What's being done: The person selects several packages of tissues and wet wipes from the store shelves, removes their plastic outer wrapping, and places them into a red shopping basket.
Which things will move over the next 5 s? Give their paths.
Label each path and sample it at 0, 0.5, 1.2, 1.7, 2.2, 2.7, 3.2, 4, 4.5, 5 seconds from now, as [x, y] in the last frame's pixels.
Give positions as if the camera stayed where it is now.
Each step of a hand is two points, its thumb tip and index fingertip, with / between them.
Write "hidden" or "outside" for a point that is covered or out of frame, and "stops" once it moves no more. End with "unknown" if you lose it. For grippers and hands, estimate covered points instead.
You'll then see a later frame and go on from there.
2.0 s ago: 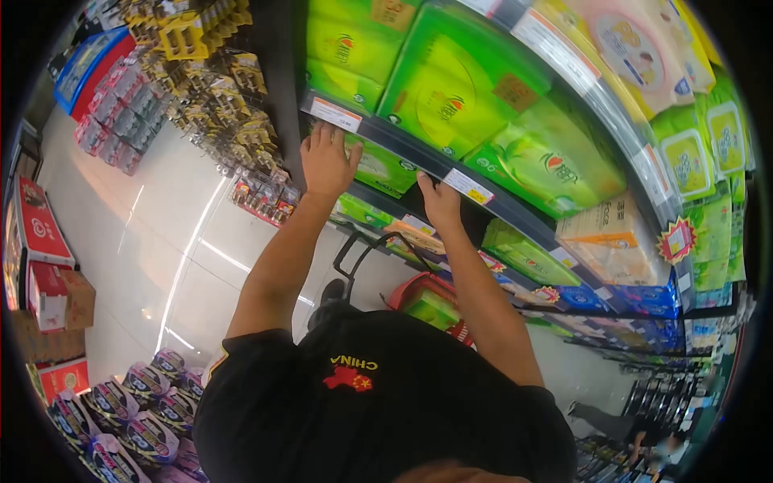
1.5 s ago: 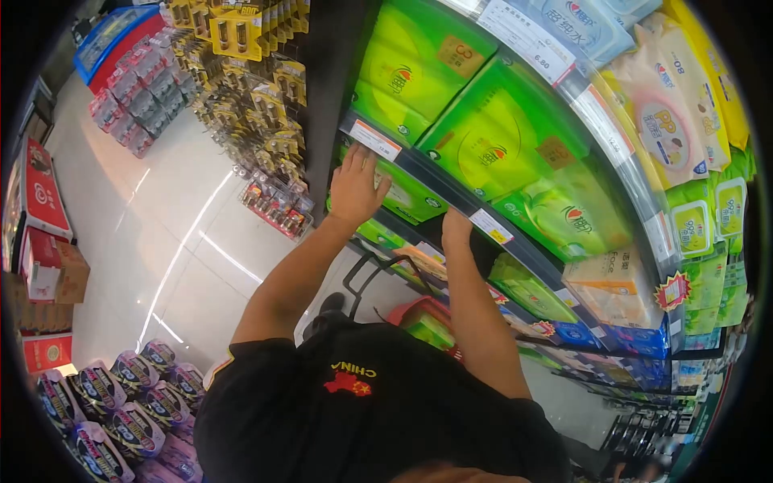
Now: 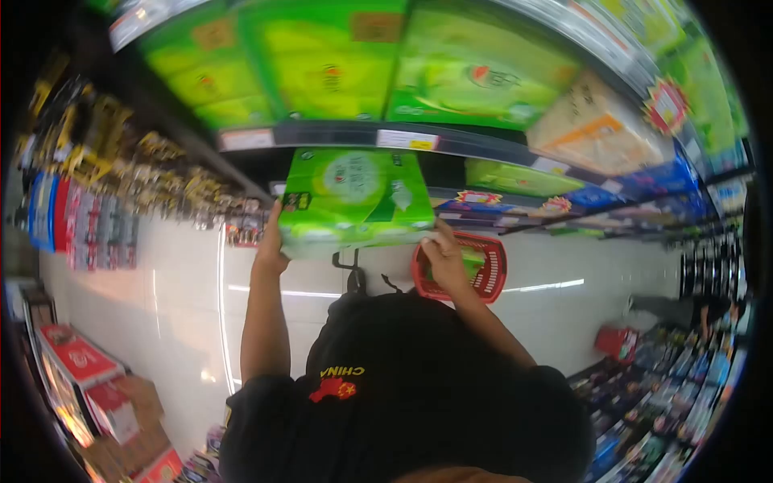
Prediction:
bright green tissue multipack: [356, 197] [374, 202] [387, 209] [396, 216] [410, 225] [462, 262] [478, 291] [482, 287] [481, 284] [470, 287]
left hand: [278, 201]/[299, 203] [305, 224]/[317, 219] [338, 247]/[347, 234] [357, 258]/[362, 240] [345, 254]/[359, 244] [401, 261]/[408, 257] [427, 271]/[415, 263] [439, 289]/[426, 274] [431, 298]/[420, 282] [446, 261]/[436, 244]
right hand: [425, 242]/[420, 232] [450, 244]/[450, 234] [428, 256]/[417, 256] [430, 254]/[419, 253] [448, 267]/[450, 287] [486, 310]/[483, 325] [476, 310]/[471, 316] [489, 294]/[485, 298] [485, 289]/[480, 287] [460, 312]/[459, 311]

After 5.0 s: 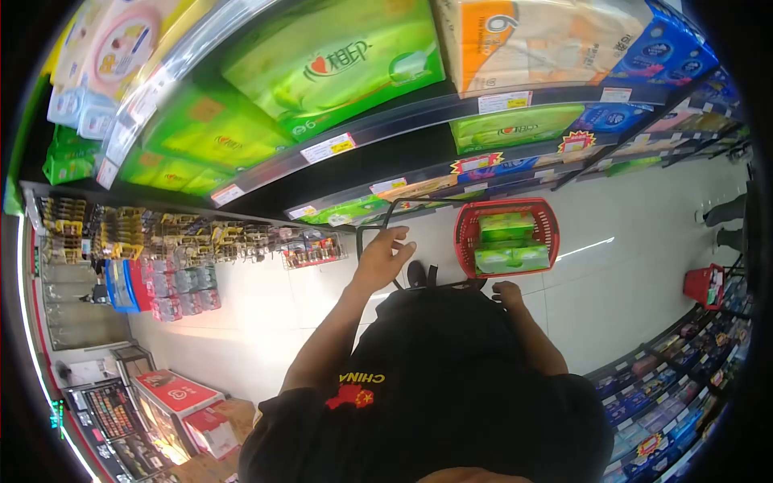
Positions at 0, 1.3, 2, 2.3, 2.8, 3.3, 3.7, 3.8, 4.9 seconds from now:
light green tissue multipack: [513, 128] [506, 132] [506, 131] [508, 129] [519, 153] [522, 160] [511, 217] [512, 227] [516, 242]
left hand: [413, 247]/[405, 231] [367, 300]/[367, 301] [366, 294]/[365, 296] [365, 296]/[364, 298] [371, 292]/[370, 292] [373, 289]/[372, 290] [377, 300]/[375, 299] [377, 296]/[377, 296] [395, 287]/[395, 290]
right hand: [492, 290]/[492, 290] [529, 101]/[527, 99] [530, 94]/[521, 100] [531, 102]/[525, 109] [537, 182]/[534, 190] [561, 193]/[548, 197] [557, 228]/[543, 235] [546, 235]/[534, 239] [511, 266]/[509, 265]

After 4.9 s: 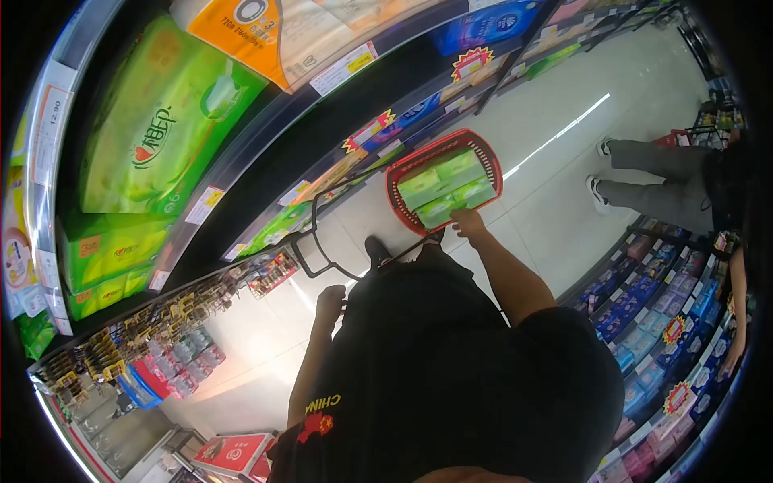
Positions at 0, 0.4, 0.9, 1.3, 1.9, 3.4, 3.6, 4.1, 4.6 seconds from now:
light green tissue multipack: [447, 190] [526, 138] stops
red wheeled shopping basket: [443, 182] [443, 182] [443, 182] [443, 182] [462, 172] [531, 136] [538, 127] [551, 116] [566, 109]
left hand: [341, 288]/[344, 289] [321, 267]/[317, 267] [305, 258]/[302, 255] [311, 257]/[303, 258] [340, 243]/[340, 248] [490, 175]/[484, 184] [498, 154]/[494, 161] [516, 123]/[514, 131] [548, 104]/[547, 112]
right hand: [451, 216]/[449, 214] [460, 236]/[461, 239] [431, 256]/[431, 255] [411, 264]/[414, 264] [420, 268]/[425, 266] [510, 215]/[512, 203] [517, 193]/[519, 183] [543, 159]/[542, 151] [585, 136]/[579, 139]

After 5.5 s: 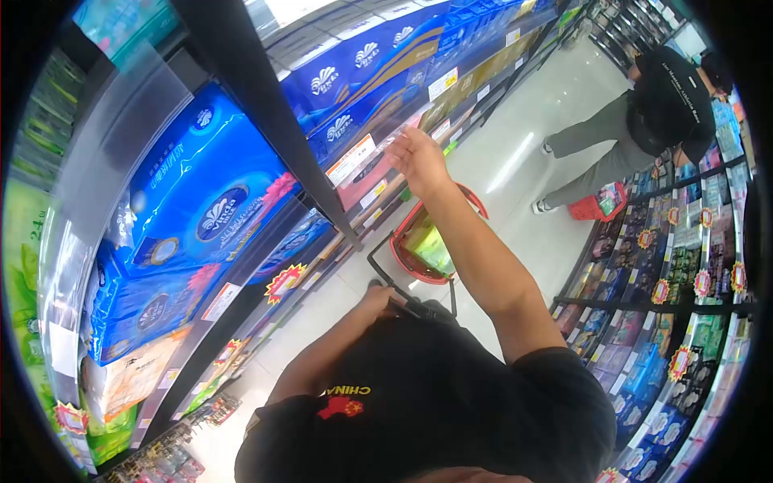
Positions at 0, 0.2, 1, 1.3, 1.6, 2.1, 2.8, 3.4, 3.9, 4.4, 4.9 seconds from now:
pink tissue multipack: [372, 175] [369, 179] [402, 167] [408, 170] [408, 175] [444, 189] [521, 283] [507, 268] [494, 263] [484, 257] [476, 232]
red wheeled shopping basket: [435, 239] [432, 238] [458, 226] [461, 225] [459, 226] [455, 263] [470, 219] [474, 220] [471, 220] [470, 217] [471, 209]
left hand: [394, 289]/[403, 298] [394, 285]/[402, 294] [407, 265]/[414, 277] [411, 263]/[420, 277] [411, 265]/[416, 277] [414, 263]/[419, 274] [414, 268]/[416, 274] [414, 265]/[416, 273] [408, 269]/[410, 275] [406, 267]/[407, 274] [400, 259]/[402, 266]
right hand: [408, 129]/[401, 131] [408, 117]/[406, 122] [451, 159]/[442, 158] [446, 160]/[439, 162] [445, 168]/[439, 173] [504, 192]/[509, 216] [538, 271]/[533, 276] [527, 265]/[521, 270] [512, 256]/[505, 259] [498, 245]/[494, 250] [493, 221]/[489, 228]

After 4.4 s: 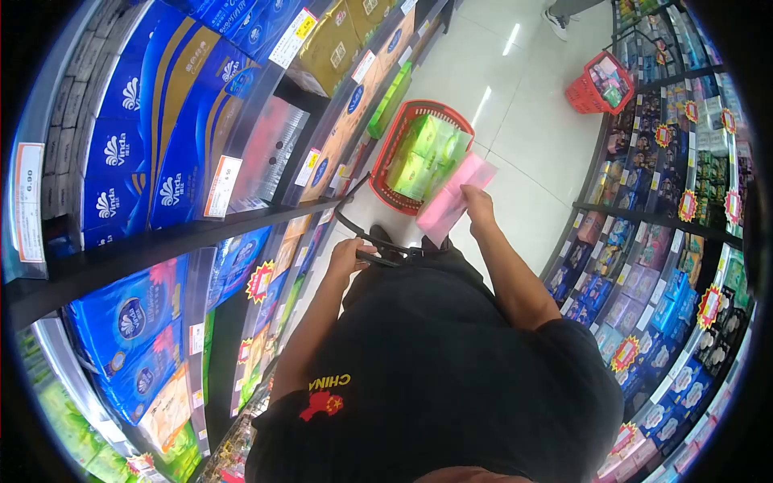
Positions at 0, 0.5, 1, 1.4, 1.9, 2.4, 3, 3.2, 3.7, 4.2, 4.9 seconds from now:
pink tissue multipack: [455, 198] [437, 172] [437, 173] [439, 182] [446, 169] [432, 148] [438, 149] [441, 151] [439, 151] stops
red wheeled shopping basket: [422, 159] [425, 148] [422, 146] [423, 147] [423, 147] [427, 144] [426, 140] stops
right hand: [463, 186]/[461, 192] [449, 160]/[447, 168] [455, 174]/[452, 179] [453, 178]/[449, 183] [455, 164]/[452, 169] [441, 143]/[440, 148] [450, 138]/[446, 146] [456, 139]/[452, 150] [453, 141]/[449, 153] [439, 147]/[443, 158] [438, 148]/[442, 160]

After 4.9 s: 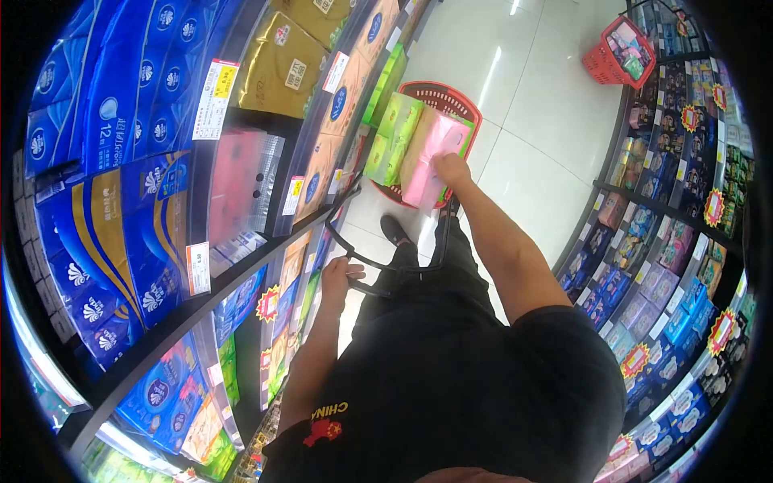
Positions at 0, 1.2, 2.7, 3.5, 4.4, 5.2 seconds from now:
pink tissue multipack: [435, 157] [442, 154] [435, 134] [441, 137] [447, 140] [380, 229]
red wheeled shopping basket: [424, 145] [434, 145] [414, 141] [419, 139] [411, 133] [376, 161]
right hand: [434, 156]/[441, 165] [458, 155]/[455, 159] [417, 186]/[420, 184] [447, 225]/[452, 227] [414, 197]/[422, 188] [397, 226]/[397, 240]

